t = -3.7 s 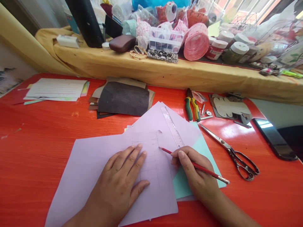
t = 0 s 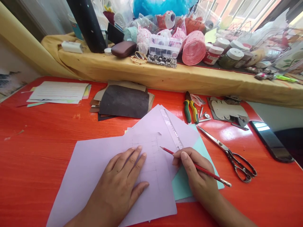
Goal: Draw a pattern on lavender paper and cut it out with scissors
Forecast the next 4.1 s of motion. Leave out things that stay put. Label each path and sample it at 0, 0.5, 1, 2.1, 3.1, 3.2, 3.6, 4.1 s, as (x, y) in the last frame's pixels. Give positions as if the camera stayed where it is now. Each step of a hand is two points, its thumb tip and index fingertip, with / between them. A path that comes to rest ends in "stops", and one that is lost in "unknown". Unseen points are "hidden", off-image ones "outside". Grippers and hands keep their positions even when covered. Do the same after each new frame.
red pencil: (196, 166) (195, 166) (190, 166) (189, 166) (191, 167) stops
right hand: (181, 151)/(174, 161) (180, 151)/(173, 160) (176, 153)/(169, 161) stops

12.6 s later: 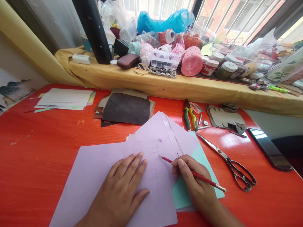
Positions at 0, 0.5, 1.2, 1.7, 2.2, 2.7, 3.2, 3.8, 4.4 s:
red pencil: (193, 173) (191, 173) (191, 175) (191, 175) (191, 175) (191, 175) (195, 177) (195, 179) (198, 178)
lavender paper sheet with pencil pattern: (118, 185) (118, 185) (118, 185) (118, 185) (118, 185) (118, 185) (118, 185) (123, 185) (132, 183)
left hand: (145, 182)/(147, 162) (145, 183)/(147, 162) (144, 181)/(147, 162) (144, 181)/(148, 162) (144, 181)/(148, 162) (144, 181)/(148, 162) (146, 184)/(148, 162) (136, 170)/(138, 151) (130, 163)/(128, 147)
right hand: (179, 159)/(172, 170) (177, 159)/(171, 171) (176, 161)/(171, 172) (176, 161)/(171, 172) (176, 161)/(172, 173) (176, 161)/(172, 173) (180, 162)/(173, 171) (182, 163)/(175, 172) (186, 163)/(177, 169)

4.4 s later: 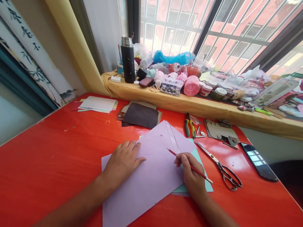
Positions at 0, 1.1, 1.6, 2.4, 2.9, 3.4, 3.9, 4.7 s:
red pencil: (190, 165) (202, 179) (206, 174) (195, 151) (176, 158) (173, 165) stops
lavender paper sheet with pencil pattern: (142, 168) (144, 149) (149, 147) (154, 152) (157, 147) stops
left hand: (140, 155)/(139, 144) (130, 144)/(131, 142) (141, 152)/(139, 151) (143, 171)/(150, 168) (142, 159)/(144, 149) (143, 163)/(144, 149) unknown
right hand: (182, 154)/(176, 160) (189, 162)/(181, 161) (188, 158)/(185, 157) (185, 141)/(185, 141) (167, 149)/(159, 160) (162, 154)/(157, 160) (161, 155)/(157, 164) (160, 155)/(156, 164)

